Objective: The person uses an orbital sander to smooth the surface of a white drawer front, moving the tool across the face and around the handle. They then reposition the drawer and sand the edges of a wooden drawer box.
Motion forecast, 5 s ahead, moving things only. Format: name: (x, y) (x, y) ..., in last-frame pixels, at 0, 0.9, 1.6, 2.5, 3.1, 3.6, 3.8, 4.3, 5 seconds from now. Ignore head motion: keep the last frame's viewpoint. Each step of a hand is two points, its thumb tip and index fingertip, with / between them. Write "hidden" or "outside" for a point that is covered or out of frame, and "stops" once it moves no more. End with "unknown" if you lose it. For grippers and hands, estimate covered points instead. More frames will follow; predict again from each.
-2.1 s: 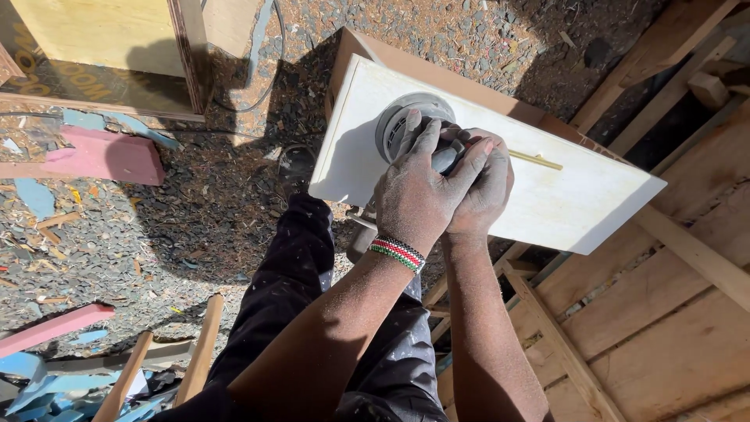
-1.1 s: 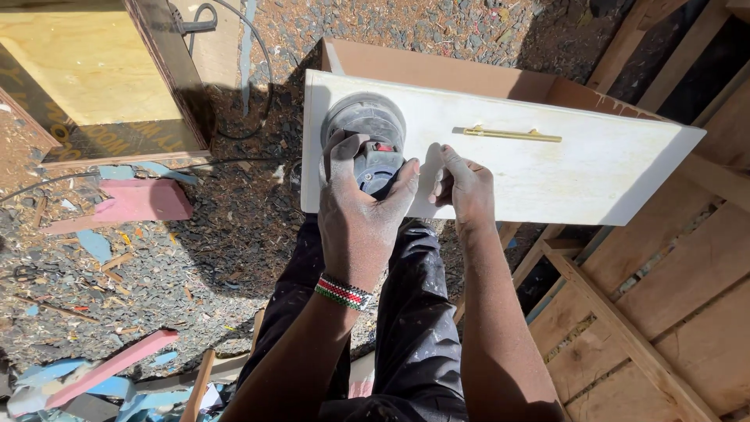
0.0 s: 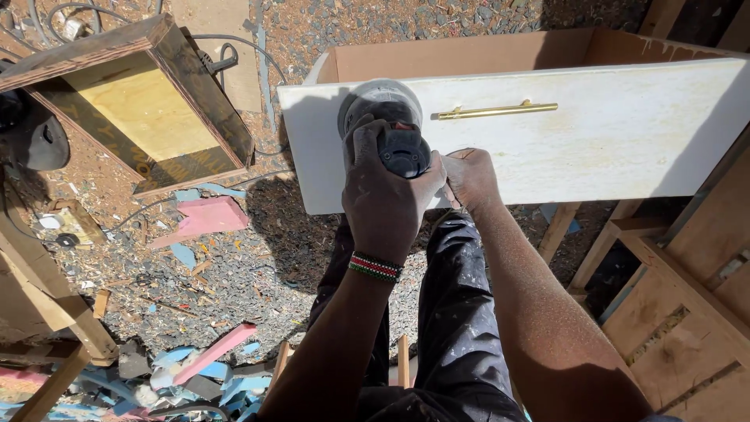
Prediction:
grey and blue orbital sander: (389, 131) (347, 142) (352, 126) (383, 139) (306, 162) (365, 143) (325, 172) (328, 190) (364, 137)
left hand: (434, 149)/(378, 120) (388, 159)/(339, 133) (389, 137)/(343, 113) (428, 162)/(383, 135) (339, 174)/(284, 160) (414, 157)/(370, 137) (365, 190)/(312, 170) (366, 209)/(320, 193) (407, 155)/(357, 136)
right hand: (430, 160)/(441, 182) (420, 154)/(437, 180) (424, 155)/(440, 181) (436, 160)/(443, 177) (419, 153)/(436, 181) (456, 156)/(461, 175) (428, 150)/(446, 179) (432, 149)/(449, 178) (442, 151)/(453, 176)

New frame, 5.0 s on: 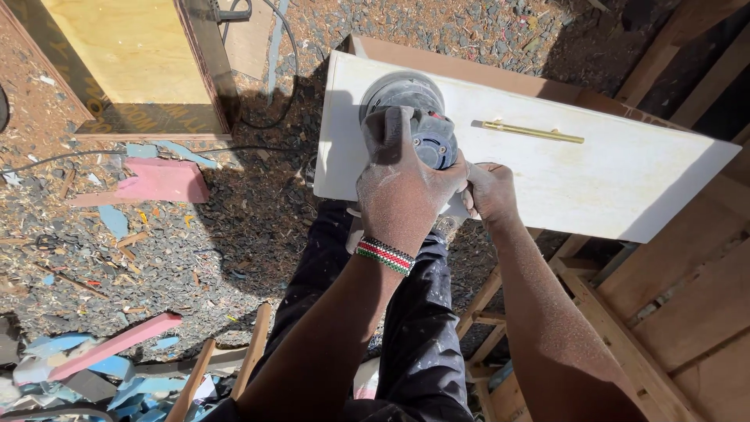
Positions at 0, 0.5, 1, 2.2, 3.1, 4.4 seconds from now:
grey and blue orbital sander: (417, 124) (421, 132) (422, 135) (375, 140) (480, 186) (388, 159)
left hand: (457, 152)/(410, 122) (450, 165)/(424, 121) (454, 159)/(436, 137) (409, 176)/(373, 138) (471, 193)/(452, 163) (353, 153)/(346, 173)
right hand: (455, 162)/(461, 188) (447, 158)/(455, 189) (447, 158)/(454, 188) (475, 143)/(452, 183) (500, 204)/(498, 181) (377, 154)/(361, 158)

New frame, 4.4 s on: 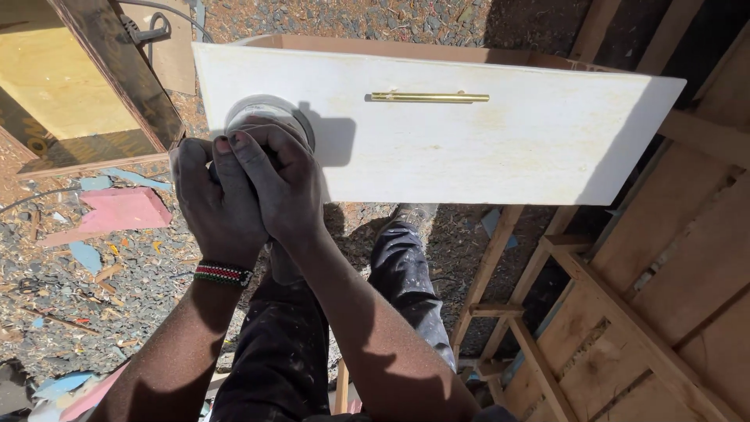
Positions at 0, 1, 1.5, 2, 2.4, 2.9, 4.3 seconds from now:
grey and blue orbital sander: (262, 143) (644, 176) (548, 149) (571, 161) (564, 133) (512, 176) (569, 124)
left hand: (217, 140)/(223, 164) (713, 189)/(672, 183) (575, 151)/(544, 153) (534, 135)/(534, 136) (402, 147)/(382, 157) (417, 127)/(384, 157) (417, 124)/(380, 166)
right hand: (236, 137)/(228, 145) (667, 174)/(643, 167) (572, 137)/(551, 149) (585, 164)/(604, 155) (585, 120)/(594, 119) (488, 187)/(558, 169) (568, 125)/(616, 128)

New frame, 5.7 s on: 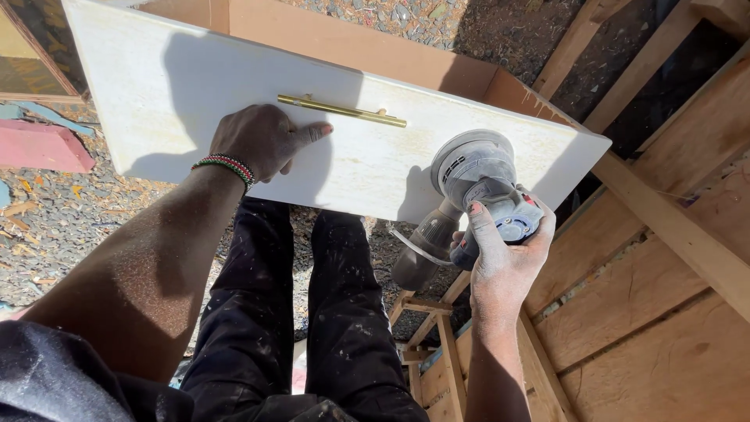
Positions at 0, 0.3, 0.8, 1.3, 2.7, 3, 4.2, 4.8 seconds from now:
grey and blue orbital sander: (485, 193) (416, 195) (480, 201) (469, 190) (370, 197) (311, 189) (331, 175) (312, 180)
left hand: (331, 123)/(288, 170) (329, 117)/(283, 169) (334, 131)/(289, 171) (332, 137)/(286, 170) (287, 107)/(267, 86) (301, 100)/(322, 91) (300, 82)/(294, 51) (349, 75)/(306, 22)
right hand: (474, 198)/(518, 199) (386, 211)/(441, 189) (468, 207)/(508, 209) (455, 197)/(495, 197) (355, 215)/(400, 199) (292, 212)/(340, 193) (307, 189)/(362, 178) (283, 203)/(340, 181)

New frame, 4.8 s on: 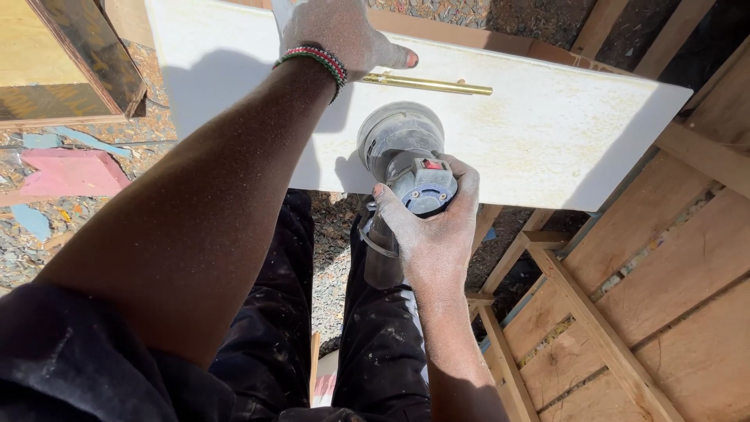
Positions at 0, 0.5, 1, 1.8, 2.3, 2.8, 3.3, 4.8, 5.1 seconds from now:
grey and blue orbital sander: (409, 164) (427, 168) (408, 184) (256, 99) (256, 148) (286, 167) (265, 126) (215, 186) (239, 183)
left hand: (413, 61)/(363, 13) (378, 40)/(377, 32) (247, 48)/outside (223, 153)/(243, 139) (246, 150)/(257, 146) (236, 60)/(233, 29) (191, 146)/(209, 120) (242, 260)/(207, 168) (288, 222)/(217, 160)
right hand: (382, 190)/(435, 162) (403, 194)/(452, 167) (399, 207)/(442, 186) (240, 124)/(289, 68) (241, 176)/(282, 119) (276, 182)/(317, 149) (250, 142)/(302, 109) (241, 188)/(257, 167) (278, 197)/(290, 163)

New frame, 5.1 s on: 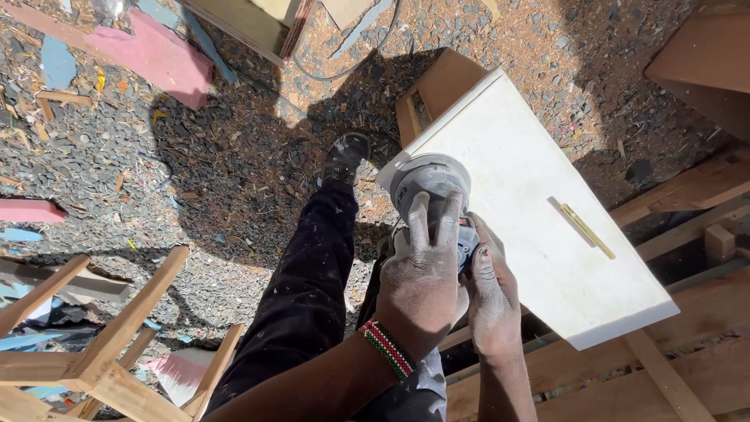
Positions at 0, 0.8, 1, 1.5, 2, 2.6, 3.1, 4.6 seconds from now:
grey and blue orbital sander: (436, 211) (319, 145) (349, 142) (381, 105) (356, 181) (485, 227) (540, 251) (518, 132)
left hand: (462, 265)/(452, 192) (289, 137)/(294, 99) (319, 133)/(313, 97) (350, 83)/(362, 61) (324, 214)/(314, 150) (460, 250)/(458, 220) (525, 305)/(550, 270) (502, 182)/(515, 143)
right hand: (485, 249)/(475, 217) (475, 144)/(458, 175) (470, 146)/(453, 176) (469, 150)/(454, 181) (522, 168)/(495, 168) (491, 259)/(506, 227) (569, 269)/(563, 256) (555, 137)/(546, 115)

